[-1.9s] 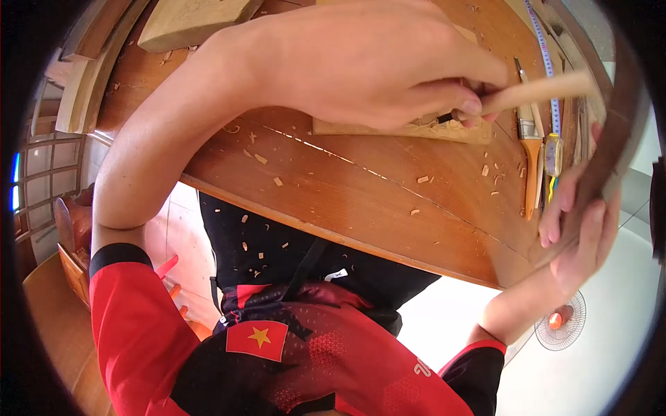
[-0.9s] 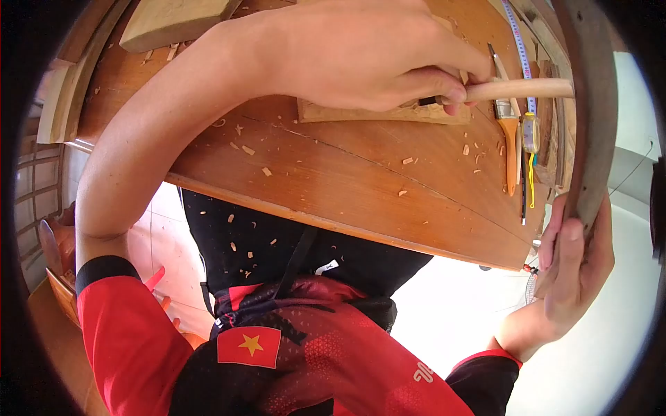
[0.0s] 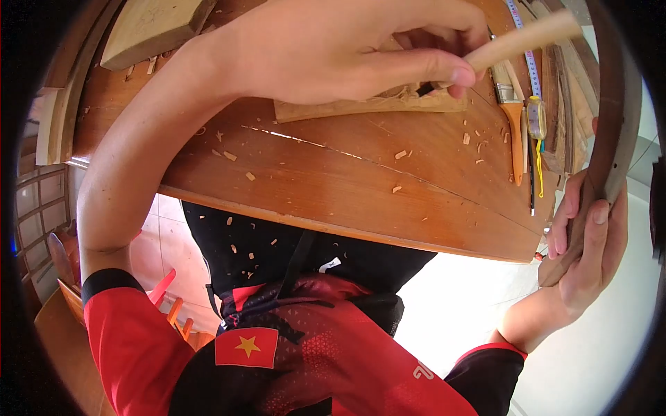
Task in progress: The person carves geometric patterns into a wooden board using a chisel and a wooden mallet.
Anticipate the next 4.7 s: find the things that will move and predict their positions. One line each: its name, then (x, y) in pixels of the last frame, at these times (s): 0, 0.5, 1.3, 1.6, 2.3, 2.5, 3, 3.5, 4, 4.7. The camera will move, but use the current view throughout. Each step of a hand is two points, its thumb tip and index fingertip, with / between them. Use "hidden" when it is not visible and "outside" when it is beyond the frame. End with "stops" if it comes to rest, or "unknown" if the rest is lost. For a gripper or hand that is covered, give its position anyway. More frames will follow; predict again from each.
chisel with light wooden handle: (501, 49) (486, 46) (488, 62) (490, 70) (489, 84) (499, 116) (488, 26) (502, 88) (526, 73) (530, 51)
dark wooden mallet stick: (617, 130) (612, 134) (619, 135) (614, 139) (619, 130) (597, 123) (553, 65) (532, 70) (532, 84) (532, 94)
left hand: (460, 83)/(455, 64) (458, 76)/(452, 53) (474, 93)/(457, 65) (469, 93)/(452, 62) (464, 94)/(459, 61) (452, 102)/(450, 77) (450, 49)/(451, 32) (465, 103)/(488, 87) (528, 99)/(527, 74) (537, 92)/(527, 57)
right hand: (613, 197)/(585, 154) (608, 204)/(580, 165) (607, 221)/(583, 182) (606, 224)/(591, 173) (608, 186)/(584, 144) (595, 182)/(573, 139) (559, 76)/(533, 56) (541, 84)/(517, 75) (546, 82)/(522, 75) (546, 87)/(519, 84)

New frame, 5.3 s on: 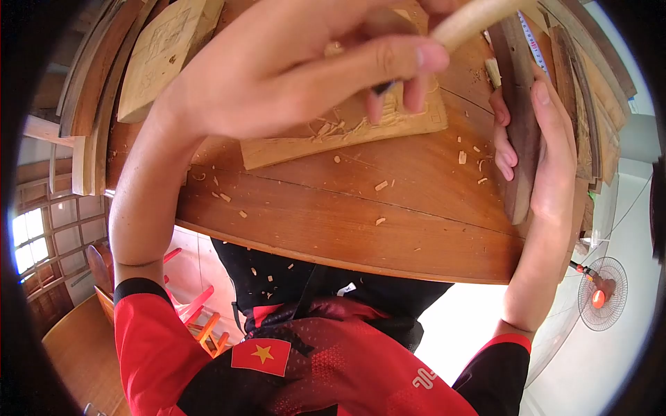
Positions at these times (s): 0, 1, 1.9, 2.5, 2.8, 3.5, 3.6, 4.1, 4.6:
chisel with light wooden handle: (457, 28) (473, 64) (466, 93) (462, 95) (461, 95) (459, 101) (456, 103) (450, 102) (445, 50)
dark wooden mallet stick: (518, 92) (522, 93) (577, 129) (573, 159) (585, 161) (536, 159) (569, 165) (556, 166) (546, 159)
left hand: (430, 58)/(431, 36) (436, 86)/(453, 68) (454, 95)/(454, 101) (448, 97)/(451, 100) (449, 96)/(450, 99) (453, 106)/(453, 92) (472, 102)/(457, 91) (443, 109)/(435, 96) (441, 55)/(451, 55)
right hand: (542, 78)/(502, 72) (549, 77)/(501, 62) (591, 184)/(556, 169) (568, 203)/(539, 192) (575, 211)/(544, 200) (560, 200)/(537, 207) (573, 198)/(548, 206) (554, 198)/(530, 206) (551, 199)/(521, 204)

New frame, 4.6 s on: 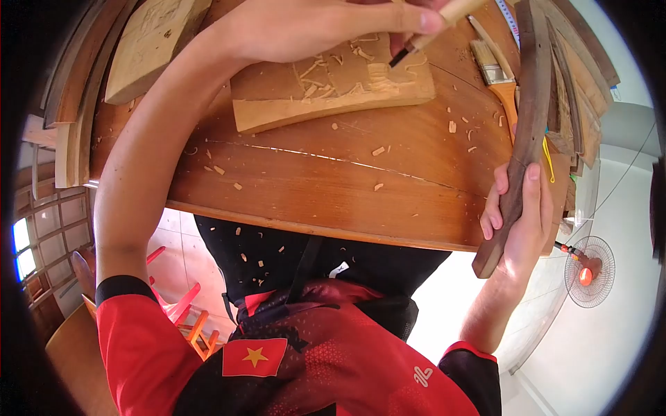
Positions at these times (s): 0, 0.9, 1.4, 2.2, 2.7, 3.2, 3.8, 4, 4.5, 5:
chisel with light wooden handle: (441, 21) (455, 39) (460, 64) (446, 61) (451, 62) (438, 67) (434, 76) (436, 77) (410, 23) (397, 21)
dark wooden mallet stick: (532, 125) (556, 129) (559, 112) (589, 141) (550, 115) (528, 118) (518, 135) (516, 139) (532, 115) (522, 69)
left hand: (439, 24)/(446, 26) (431, 51)/(437, 48) (436, 63)/(443, 54) (435, 48)/(429, 55) (435, 54)/(423, 57) (432, 56)/(420, 65) (437, 69)/(422, 73) (430, 67)/(414, 64) (368, 40)/(374, 48) (334, 57)/(349, 34)
right hand: (539, 161)/(511, 168) (561, 172)/(531, 145) (568, 165)/(536, 140) (587, 165)/(549, 155) (564, 144)/(534, 149) (555, 151)/(528, 163) (526, 156)/(506, 172) (541, 163)/(514, 158) (544, 149)/(511, 150) (529, 55)/(503, 67)

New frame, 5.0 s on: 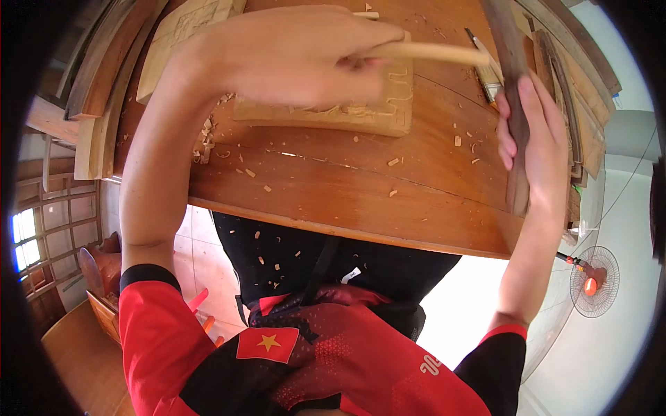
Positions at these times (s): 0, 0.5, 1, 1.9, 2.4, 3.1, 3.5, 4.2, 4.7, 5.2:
chisel with light wooden handle: (412, 50) (402, 101) (415, 86) (417, 61) (424, 53) (401, 19) (418, 51) (437, 14) (437, 23) outside
dark wooden mallet stick: (517, 88) (493, 64) (485, 59) (485, 72) (482, 85) (480, 82) (479, 85) (476, 79) (482, 82) (485, 71)
left hand: (360, 79)/(372, 60) (342, 111)/(355, 79) (358, 100)/(376, 65) (368, 68)/(363, 46) (378, 57)/(376, 37) (375, 57)/(362, 21) (372, 76)/(382, 49) (408, 42)/(400, 22) (442, 48)/(448, 29) outside
right hand: (523, 76)/(502, 87) (501, 74)/(480, 62) (497, 78)/(478, 62) (493, 77)/(469, 69) (487, 79)/(464, 69) (486, 81)/(463, 72) (486, 80)/(463, 71) (485, 81)/(467, 68) (491, 79)/(468, 69) (491, 80)/(476, 63)

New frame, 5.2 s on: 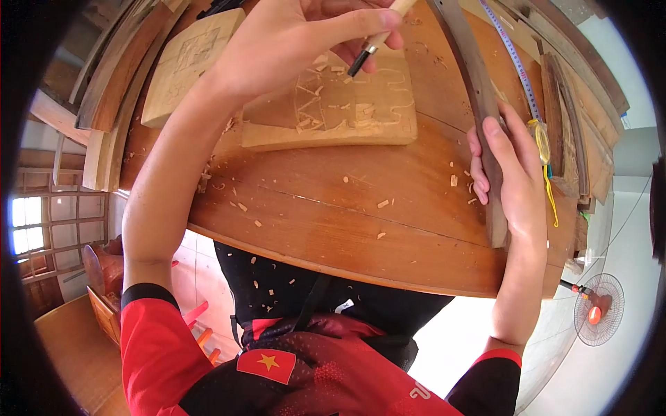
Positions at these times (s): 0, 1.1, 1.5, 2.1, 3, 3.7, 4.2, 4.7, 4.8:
chisel with light wooden handle: (389, 21) outside (446, 66) (466, 108) (462, 119) (459, 126) (453, 126) stops
dark wooden mallet stick: (484, 106) (470, 94) (474, 101) (589, 146) (532, 196) (524, 201) (553, 204) (555, 214) (527, 207)
left hand: (385, 19)/(393, 14) (368, 13)/(369, 23) (429, 89)/(436, 79) (450, 116)/(456, 110) (442, 120)/(446, 117) (440, 123)/(458, 115) (437, 122)/(457, 117) (428, 124)/(438, 117) (427, 132)/(438, 122)
right hand: (488, 117)/(476, 96) (469, 131)/(469, 103) (468, 130)/(468, 103) (589, 168)/(558, 156) (531, 252)/(512, 225) (518, 245)/(503, 234) (548, 242)/(525, 235) (539, 242)/(518, 245) (520, 241)/(501, 242)

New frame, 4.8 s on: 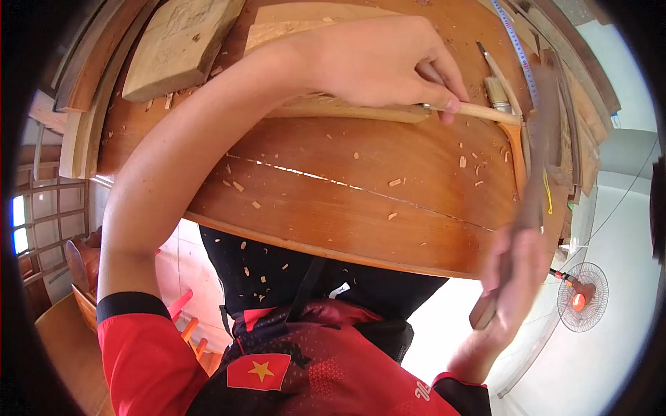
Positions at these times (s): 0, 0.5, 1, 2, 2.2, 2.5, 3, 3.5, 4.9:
chisel with light wooden handle: (467, 109) (484, 77) (484, 86) (466, 106) (472, 100) (477, 86) (475, 98) (470, 97) (453, 100)
dark wooden mallet stick: (534, 192) (548, 175) (547, 180) (525, 159) (581, 176) (557, 162) (550, 165) stops
left hand: (448, 110)/(454, 102) (478, 80)/(497, 68) (486, 100)/(499, 89) (462, 97)/(467, 92) (459, 92)/(466, 88) (472, 90)/(485, 83) (476, 93)/(481, 91) (465, 90)/(474, 92) (451, 85)/(457, 93)
right hand: (527, 225)/(507, 225) (541, 224)/(527, 193) (544, 220)/(528, 191) (549, 196)/(526, 180) (581, 203)/(560, 180) (559, 198)/(537, 194) (562, 202)/(538, 205) (551, 194)/(527, 202) (539, 192)/(520, 178)

